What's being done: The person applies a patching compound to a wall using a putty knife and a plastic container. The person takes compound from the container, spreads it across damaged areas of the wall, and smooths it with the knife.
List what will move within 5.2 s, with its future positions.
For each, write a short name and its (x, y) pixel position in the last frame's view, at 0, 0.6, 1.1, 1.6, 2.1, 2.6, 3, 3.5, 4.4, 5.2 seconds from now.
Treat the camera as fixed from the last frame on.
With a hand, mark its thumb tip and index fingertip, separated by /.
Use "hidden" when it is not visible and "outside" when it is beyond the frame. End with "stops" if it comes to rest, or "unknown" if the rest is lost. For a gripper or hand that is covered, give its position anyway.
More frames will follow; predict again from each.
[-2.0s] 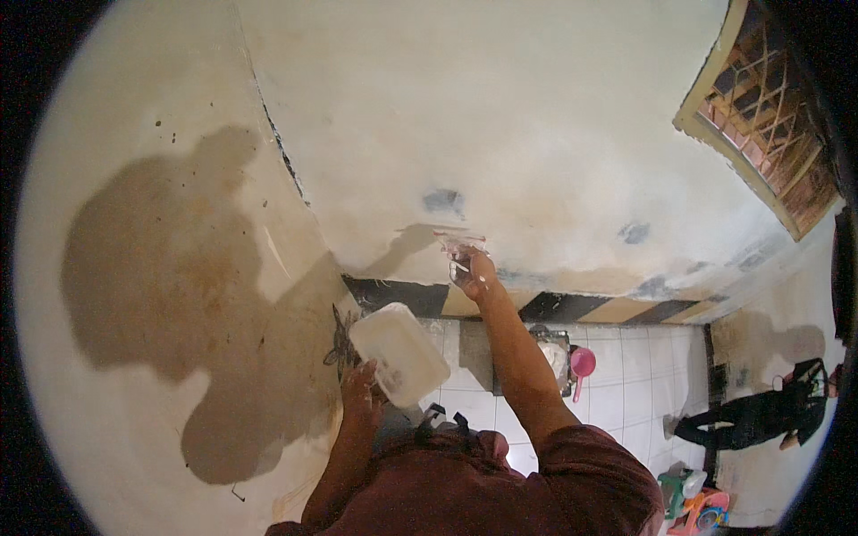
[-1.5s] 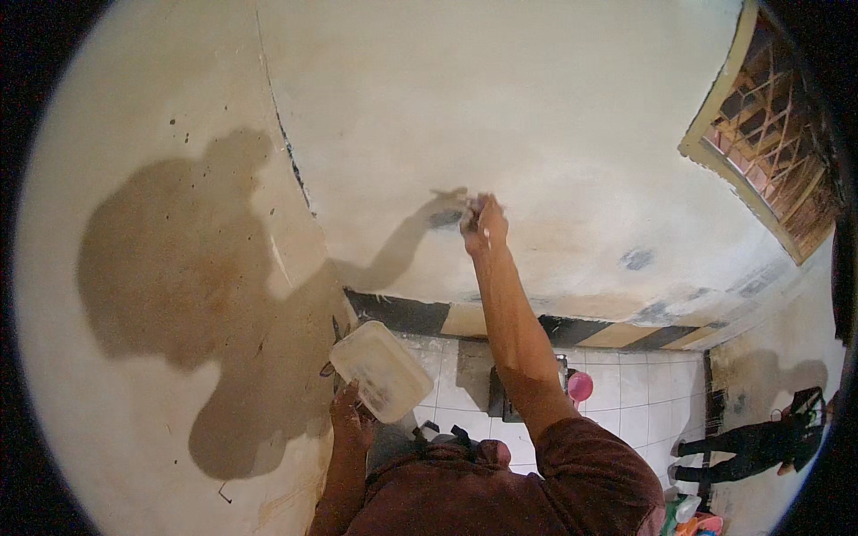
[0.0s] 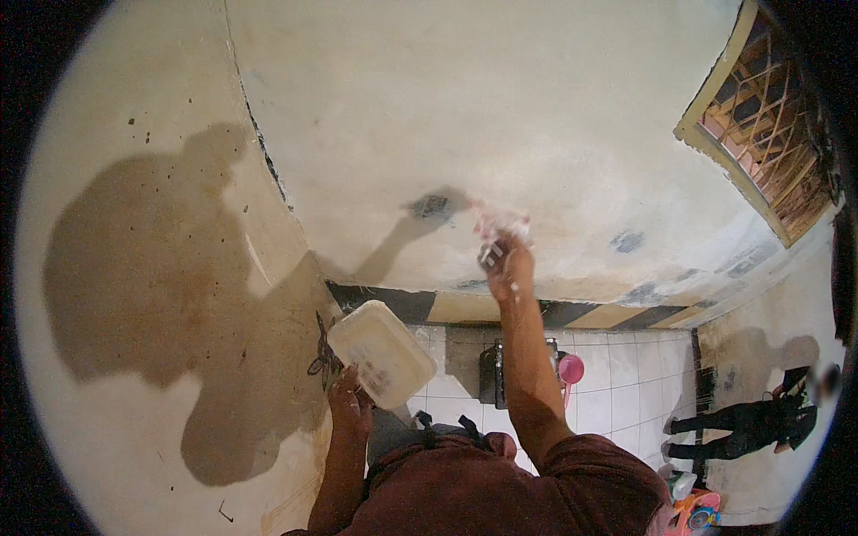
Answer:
red putty knife: (501, 224) (512, 157) (433, 255) (543, 132) (443, 247) (443, 217) (450, 211) (443, 209) (444, 208) (464, 261)
translucent plastic container: (382, 354) (373, 365) (363, 381) (357, 379) (369, 361) (365, 366) (377, 370) (381, 375) (383, 383) (376, 386)
left hand: (351, 366)/(361, 357) (346, 379)/(353, 370) (336, 395)/(341, 388) (330, 394)/(338, 386) (342, 374)/(349, 365) (342, 373)/(346, 366) (351, 378)/(358, 372) (354, 383)/(364, 374) (354, 392)/(364, 383) (341, 394)/(361, 385)
right hand: (507, 229)/(498, 229) (520, 163)/(510, 161) (435, 255)/(427, 257) (555, 161)/(540, 152) (469, 271)/(456, 254) (457, 240)/(440, 234) (469, 246)/(452, 231) (451, 248)/(440, 237) (454, 243)/(445, 232) (465, 277)/(473, 271)

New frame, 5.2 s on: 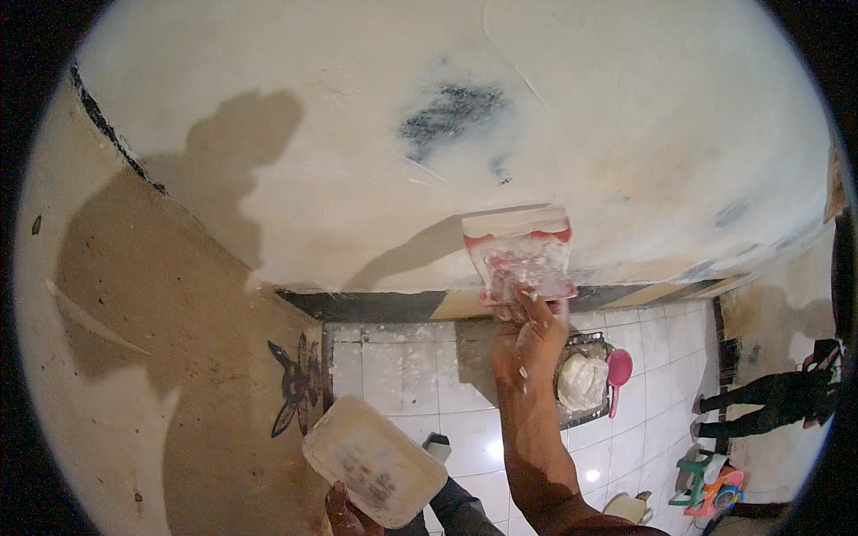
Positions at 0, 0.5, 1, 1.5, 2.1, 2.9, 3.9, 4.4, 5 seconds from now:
red putty knife: (520, 252) (451, 265) (464, 165) (472, 147) (453, 258) (461, 179) (482, 170) (589, 241) (468, 157)
translucent plastic container: (374, 461) (353, 466) (345, 466) (352, 468) (347, 472) (359, 477) (350, 477) stops
left hand: (322, 482)/(350, 460) (312, 488)/(330, 465) (303, 489)/(321, 464) (309, 487)/(325, 462) (304, 493)/(321, 467) (314, 495)/(331, 470) (303, 498)/(326, 473) (307, 495)/(326, 468) (306, 488)/(325, 463)
right hand: (526, 287)/(537, 270) (461, 282)/(469, 278) (491, 195)/(495, 183) (445, 205)/(443, 200) (435, 304)/(430, 284) (448, 228)/(440, 219) (458, 223)/(446, 222) (570, 259)/(580, 265) (418, 225)/(423, 223)

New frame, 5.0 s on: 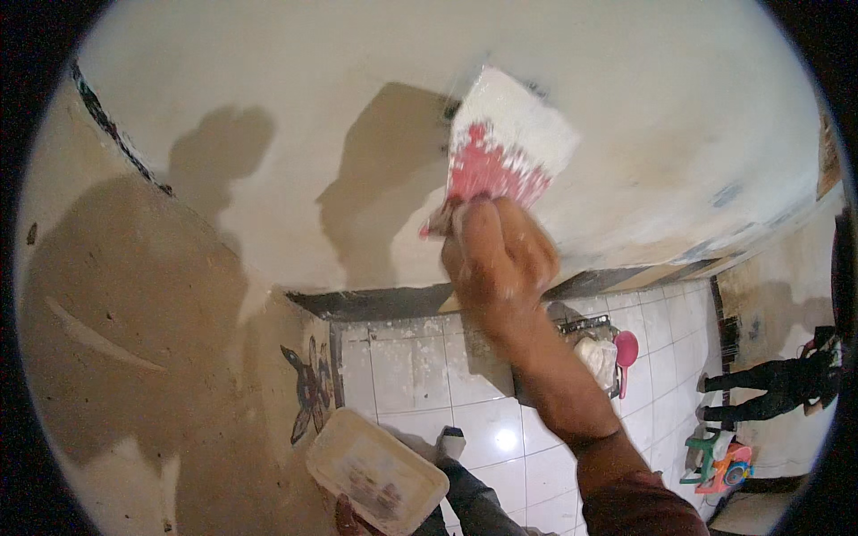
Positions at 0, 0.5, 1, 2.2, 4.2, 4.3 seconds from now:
red putty knife: (503, 145) (519, 179) (457, 149) (465, 101) (557, 535) (579, 527)
translucent plastic container: (377, 472) (384, 472) (406, 466) (348, 497) (474, 517) (477, 512)
left hand: (336, 492)/(351, 464) (338, 493)/(354, 467) (365, 491)/(380, 464) outside/(313, 503) outside/(428, 507) outside/(428, 505)
right hand: (453, 213)/(462, 211) (502, 237)/(504, 232) (477, 208)/(463, 196) (495, 94)/(488, 86) outside/(608, 522) outside/(615, 520)

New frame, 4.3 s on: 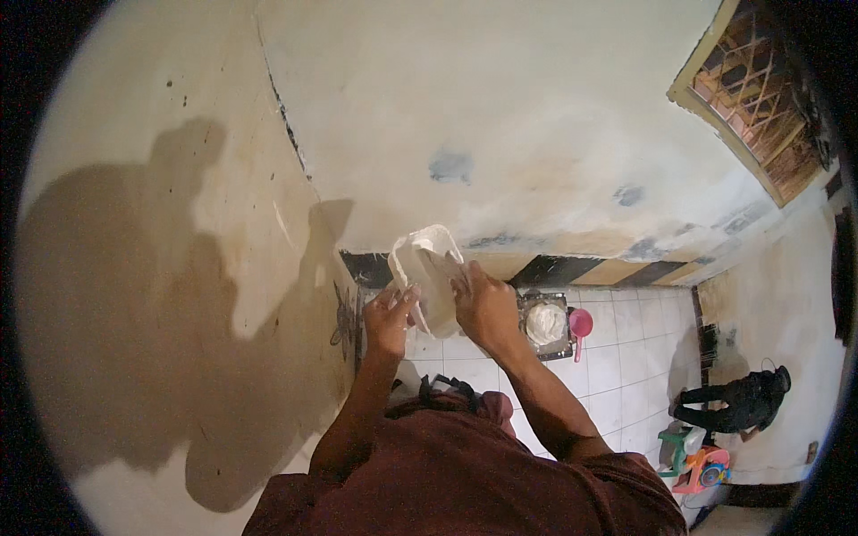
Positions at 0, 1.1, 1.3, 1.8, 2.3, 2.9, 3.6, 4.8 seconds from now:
red putty knife: (453, 272) (570, 270) (585, 266) (620, 228) (620, 199) (616, 230) (603, 185) (607, 225)
translucent plastic container: (428, 280) (512, 260) (542, 257) (526, 256) (500, 264) (516, 257) (500, 267) (494, 273)
left hand: (416, 292)/(413, 283) (492, 264)/(491, 261) (526, 257)/(522, 256) (510, 258)/(509, 256) (487, 267)/(481, 265) (499, 262)/(496, 258) (489, 271)/(481, 266) (481, 279)/(470, 271)
right hand: (460, 285)/(468, 278) (583, 283)/(579, 279) (602, 271)/(597, 267) (614, 221)/(618, 222) (602, 197)/(607, 199) (614, 233)/(615, 230) (595, 192)/(603, 188) (614, 222)/(616, 226)

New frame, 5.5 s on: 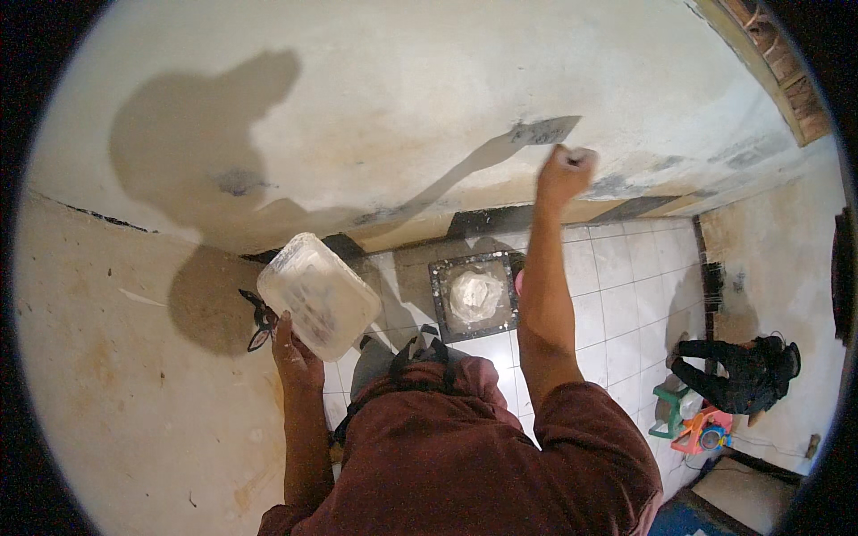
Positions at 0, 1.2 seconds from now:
red putty knife: (579, 157) (545, 168)
right hand: (558, 147)/(562, 149) (519, 166)/(526, 167)

